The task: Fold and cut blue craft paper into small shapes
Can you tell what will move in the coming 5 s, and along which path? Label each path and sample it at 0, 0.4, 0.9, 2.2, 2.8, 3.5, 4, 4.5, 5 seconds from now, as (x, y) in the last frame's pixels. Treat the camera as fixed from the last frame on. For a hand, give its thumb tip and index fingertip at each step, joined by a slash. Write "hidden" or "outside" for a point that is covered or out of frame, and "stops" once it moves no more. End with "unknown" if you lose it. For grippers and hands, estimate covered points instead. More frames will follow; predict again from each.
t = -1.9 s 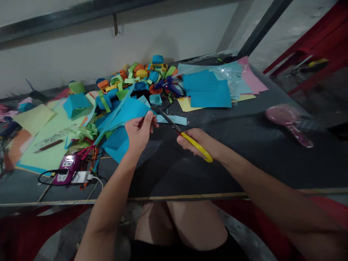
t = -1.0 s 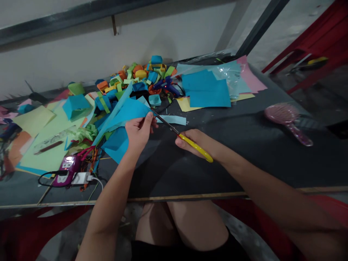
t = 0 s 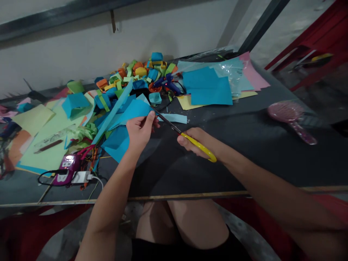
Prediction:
scissors with yellow and red handles: (184, 135) (185, 135) (184, 135) (226, 107) stops
blue craft paper sheet: (134, 112) (132, 111) (136, 112) (168, 127) (172, 118) (176, 119) (177, 114) stops
left hand: (156, 111)/(158, 121) (156, 110)/(158, 121) (156, 110)/(158, 120) (182, 143)/(176, 148) (174, 124)/(150, 103) (163, 120)/(164, 120) (165, 120)/(166, 124) stops
right hand: (174, 139)/(190, 146) (174, 139)/(190, 147) (173, 139)/(192, 147) (179, 113)/(176, 130) (175, 125)/(185, 127) (193, 106)/(188, 103) (198, 103)/(190, 103) stops

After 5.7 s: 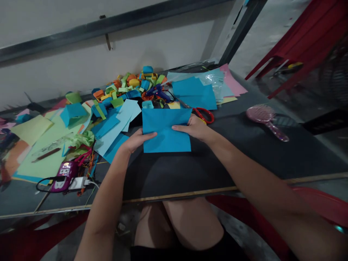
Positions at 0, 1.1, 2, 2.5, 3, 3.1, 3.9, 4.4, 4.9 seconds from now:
blue craft paper sheet: (166, 130) (166, 122) (164, 131) (158, 129) (160, 124) (160, 124) (161, 136) (162, 124) (161, 123)
left hand: (157, 132)/(158, 125) (153, 125)/(156, 125) (179, 142)/(175, 127) (154, 120)/(163, 122) (160, 126)/(158, 132) (159, 124)/(157, 133) (152, 125)/(157, 128) (158, 125)/(157, 122) (161, 129)/(157, 124)
right hand: (171, 128)/(168, 120) (174, 123)/(172, 122) (178, 125)/(156, 118) (163, 133)/(166, 135) (165, 128)/(169, 134) (167, 126)/(166, 129) (171, 128)/(169, 130) (165, 129)/(168, 126) (165, 127)/(167, 124)

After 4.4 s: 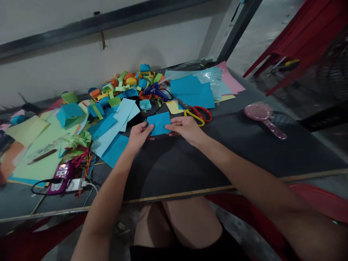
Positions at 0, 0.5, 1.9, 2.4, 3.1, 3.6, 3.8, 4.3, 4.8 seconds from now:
blue craft paper sheet: (159, 124) (159, 123) (163, 132) (156, 143) (158, 142) (161, 130) (160, 130) (160, 135) (162, 127)
left hand: (156, 124)/(154, 121) (158, 128)/(155, 124) (162, 136)/(157, 137) (156, 132)/(156, 134) (157, 133)/(157, 134) (159, 131)/(155, 136) (157, 129)/(154, 133) (158, 128)/(155, 134) (158, 130)/(160, 128)
right hand: (162, 129)/(166, 125) (162, 127)/(165, 124) (165, 123)/(165, 127) (159, 134)/(157, 137) (161, 133)/(158, 135) (165, 122)/(164, 123) (165, 122)/(164, 123) (165, 127)/(163, 129) (168, 125)/(165, 125)

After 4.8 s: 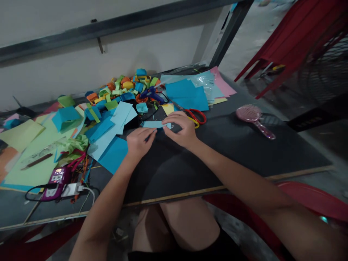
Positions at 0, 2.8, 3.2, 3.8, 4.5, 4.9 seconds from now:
blue craft paper sheet: (159, 130) (153, 138) (146, 141) (146, 147) (156, 129) (160, 131)
left hand: (155, 132)/(157, 130) (147, 129)/(148, 132) (145, 130)/(147, 123) (152, 134)/(153, 127) (153, 133)/(154, 130) (155, 135)/(159, 133)

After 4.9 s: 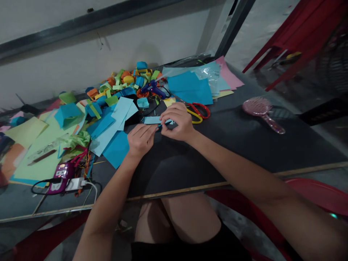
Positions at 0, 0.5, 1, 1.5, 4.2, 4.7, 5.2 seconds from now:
blue craft paper sheet: (160, 126) (152, 122) (155, 119) (155, 123) stops
left hand: (155, 131)/(159, 128) (140, 119)/(141, 121) (158, 131)/(144, 109) (146, 121)/(146, 130) (149, 120)/(148, 114) (144, 120)/(145, 113) (144, 119)/(144, 116)
right hand: (163, 125)/(163, 127) (169, 109)/(169, 111) (159, 118)/(165, 123) (163, 127)/(170, 125) (160, 115)/(167, 119) (162, 116)/(172, 120) (161, 120)/(163, 119)

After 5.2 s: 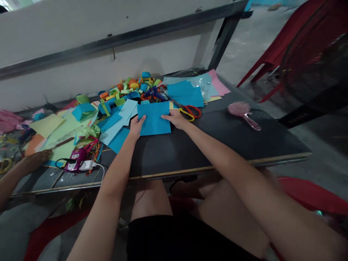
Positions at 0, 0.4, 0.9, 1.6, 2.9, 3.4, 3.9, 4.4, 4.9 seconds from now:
blue craft paper sheet: (154, 118) (160, 120) (156, 118) (155, 124) (165, 108) (163, 122) (163, 128) (163, 126) (161, 126)
left hand: (146, 115)/(146, 114) (154, 121)/(154, 117) (153, 118)/(152, 117) (155, 117)/(153, 117) (156, 119)/(155, 112) (159, 126)/(158, 118) (157, 128)/(159, 122) (163, 133)/(164, 132) (158, 127)/(155, 129)

